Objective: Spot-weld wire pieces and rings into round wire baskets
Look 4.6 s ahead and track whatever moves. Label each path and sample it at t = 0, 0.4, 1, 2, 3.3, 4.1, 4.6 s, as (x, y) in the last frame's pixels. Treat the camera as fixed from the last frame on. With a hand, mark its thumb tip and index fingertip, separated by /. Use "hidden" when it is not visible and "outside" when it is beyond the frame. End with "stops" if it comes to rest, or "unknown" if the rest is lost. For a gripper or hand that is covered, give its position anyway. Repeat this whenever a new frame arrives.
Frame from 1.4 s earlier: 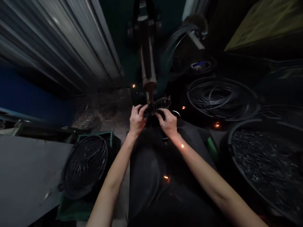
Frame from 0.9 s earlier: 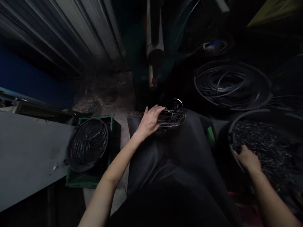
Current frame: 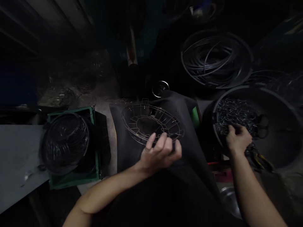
round wire basket: (152, 125) (152, 124) (151, 120) (131, 85) (132, 75) (131, 69) (129, 71)
left hand: (168, 146)/(177, 145) (157, 128)/(163, 118) (137, 129)/(147, 108) (118, 98)/(124, 79) (121, 88)/(125, 71) (119, 83)/(122, 65) (118, 82)/(122, 64)
right hand: (226, 125)/(231, 128) (235, 120)/(237, 125) (164, 130)/(166, 130) (133, 86)/(136, 88) (133, 79)/(135, 79) (131, 74)/(134, 76) (132, 74)/(134, 74)

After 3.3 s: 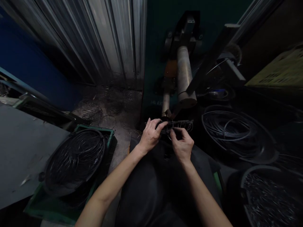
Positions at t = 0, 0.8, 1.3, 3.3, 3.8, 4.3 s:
round wire basket: (170, 127) (171, 123) (169, 123) (171, 157) (174, 162) (172, 161)
left hand: (157, 131)/(166, 122) (157, 128)/(165, 118) (157, 126)/(166, 118) (161, 161)/(163, 144) (168, 173)/(175, 156) (163, 164)/(177, 151)

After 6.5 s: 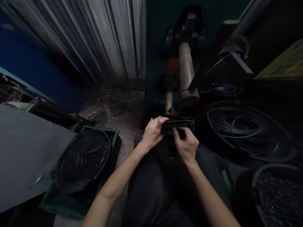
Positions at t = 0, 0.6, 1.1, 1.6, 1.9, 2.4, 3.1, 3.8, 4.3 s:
round wire basket: (173, 126) (182, 157) (179, 156) (184, 160) (185, 161) (180, 152) (175, 134) (174, 122) (173, 120)
short wire piece: hidden hidden hidden (208, 147) (199, 177) (185, 155) hidden hidden hidden
left hand: (164, 132)/(169, 120) (170, 164)/(174, 142) (169, 144)/(172, 141) (171, 161)/(176, 141) (172, 162)/(176, 142) (165, 154)/(179, 145) (160, 141)/(172, 130) (160, 128)/(170, 119) (163, 125)/(170, 117)
right hand: (177, 129)/(177, 131) (198, 148)/(198, 146) (191, 145)/(191, 144) (210, 154)/(211, 150) (204, 175)/(204, 173) (186, 156)/(188, 158) (177, 138)/(177, 140) (175, 128)/(176, 128) (175, 125)/(176, 125)

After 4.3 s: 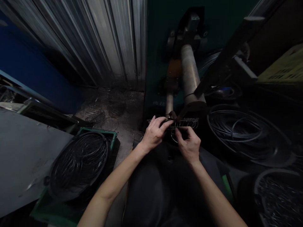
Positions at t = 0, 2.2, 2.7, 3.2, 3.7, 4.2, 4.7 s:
round wire basket: (174, 124) (181, 169) (183, 170) (184, 167) (185, 163) (180, 151) (180, 149)
left hand: (163, 130)/(171, 121) (184, 179)/(193, 166) (173, 176)/(180, 158) (177, 174)/(185, 157) (175, 167)/(181, 154) (172, 157)/(175, 143) (174, 155)/(178, 142)

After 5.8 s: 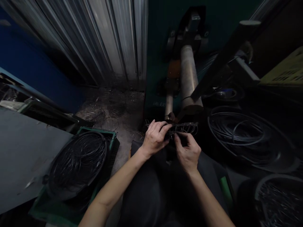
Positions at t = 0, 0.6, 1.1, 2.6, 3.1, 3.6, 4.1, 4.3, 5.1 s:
round wire basket: (174, 129) (172, 126) (173, 127) (176, 170) (177, 171) (181, 154) (171, 140) (172, 138) (173, 128)
left hand: (167, 137)/(171, 126) (168, 134)/(171, 123) (167, 133)/(171, 123) (174, 173)/(181, 158) (175, 176)/(185, 161) (174, 159)/(178, 145) (167, 147)/(171, 135) (167, 145)/(172, 133) (167, 135)/(172, 126)

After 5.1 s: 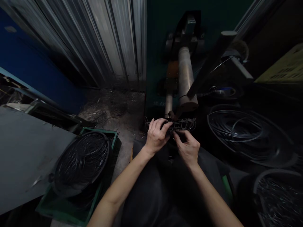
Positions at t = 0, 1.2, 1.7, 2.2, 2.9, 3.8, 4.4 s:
round wire basket: (172, 125) (171, 124) (175, 128) (183, 163) (177, 155) (177, 143) (175, 126)
left hand: (168, 132)/(171, 123) (168, 131)/(169, 122) (168, 135)/(168, 124) (177, 173)/(177, 146) (171, 163)/(173, 146) (171, 151)/(173, 136) (169, 134)/(170, 122)
right hand: (175, 133)/(175, 133) (175, 131)/(175, 131) (227, 159)/(229, 155) (261, 217)/outside (296, 212)/(299, 220) (180, 149)/(180, 148) (176, 133)/(176, 132)

